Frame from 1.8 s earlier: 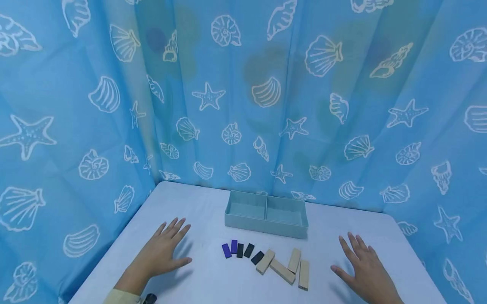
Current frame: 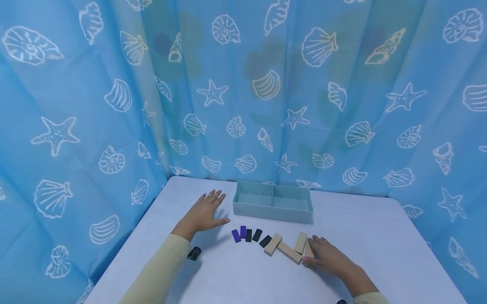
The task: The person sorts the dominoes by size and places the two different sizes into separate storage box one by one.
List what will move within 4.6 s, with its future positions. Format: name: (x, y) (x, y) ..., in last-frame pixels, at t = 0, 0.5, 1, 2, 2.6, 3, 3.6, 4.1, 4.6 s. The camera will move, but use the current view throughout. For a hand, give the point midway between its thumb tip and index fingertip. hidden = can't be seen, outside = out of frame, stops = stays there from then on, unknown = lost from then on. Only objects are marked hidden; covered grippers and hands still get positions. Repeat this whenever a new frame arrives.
light wooden block: (308, 252) (309, 252) (305, 234) (283, 198) (281, 202) (283, 206) (278, 203) stops
left hand: (232, 204) (240, 199) (242, 194) (246, 192) (246, 193) unknown
right hand: (306, 244) (304, 246) (302, 226) (286, 189) (285, 197) (285, 201) (281, 204) stops

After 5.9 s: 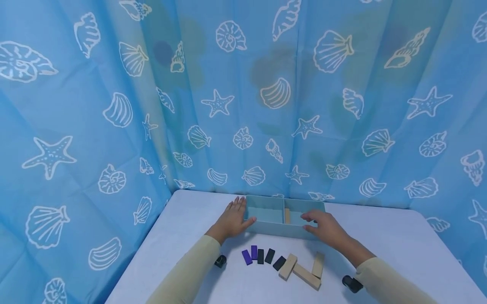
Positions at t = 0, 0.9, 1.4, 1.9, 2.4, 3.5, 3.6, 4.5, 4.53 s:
light wooden block: (307, 276) (307, 276) (304, 274) (302, 274) (305, 270) (303, 233) (303, 228) (297, 212) (297, 212)
right hand: (303, 220) (301, 259) (301, 267) (298, 266) (299, 258) (303, 220) (303, 216) (301, 203) (301, 203)

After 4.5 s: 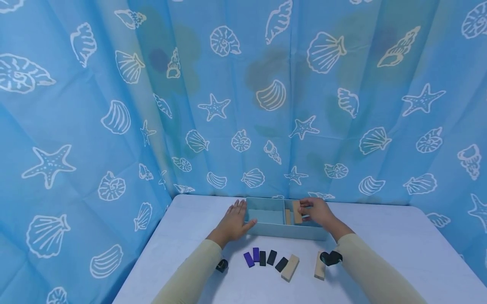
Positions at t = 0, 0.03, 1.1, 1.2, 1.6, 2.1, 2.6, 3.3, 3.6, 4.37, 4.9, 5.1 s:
right hand: (300, 203) (300, 203) (301, 215) (301, 215) (300, 213) (300, 214) (303, 210) (304, 214) (301, 225) (295, 252) (292, 260) (290, 259)

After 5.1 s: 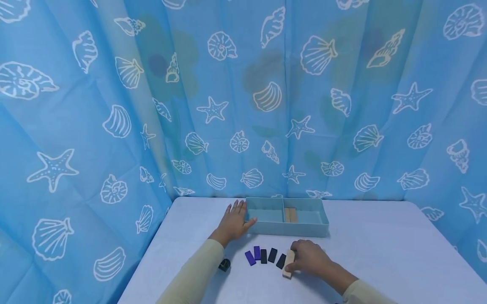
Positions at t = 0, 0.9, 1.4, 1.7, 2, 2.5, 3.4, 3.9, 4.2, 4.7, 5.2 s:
light wooden block: (289, 263) (282, 264) (287, 240) (294, 228) (302, 217) (302, 207) (301, 213) stops
right hand: (290, 256) (281, 254) (289, 231) (295, 220) (304, 209) (306, 201) (304, 210) (304, 214) stops

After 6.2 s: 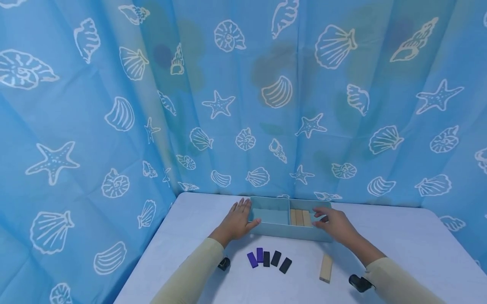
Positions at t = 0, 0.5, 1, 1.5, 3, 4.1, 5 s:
light wooden block: (326, 269) (326, 269) (326, 269) (326, 267) (323, 268) (322, 255) (324, 223)
right hand: (314, 213) (322, 219) (323, 248) (327, 260) (323, 260) (325, 246) (328, 216)

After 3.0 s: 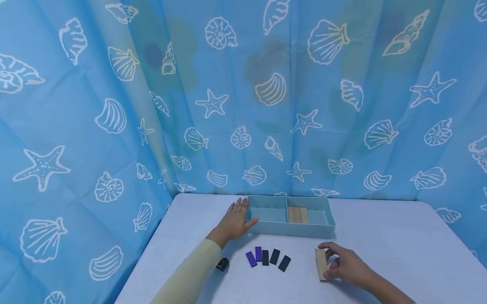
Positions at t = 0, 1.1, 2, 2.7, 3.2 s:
light wooden block: (322, 264) (320, 252) (322, 220) (318, 210) (316, 210)
right hand: (321, 257) (323, 243) (326, 213) (321, 206) (319, 206)

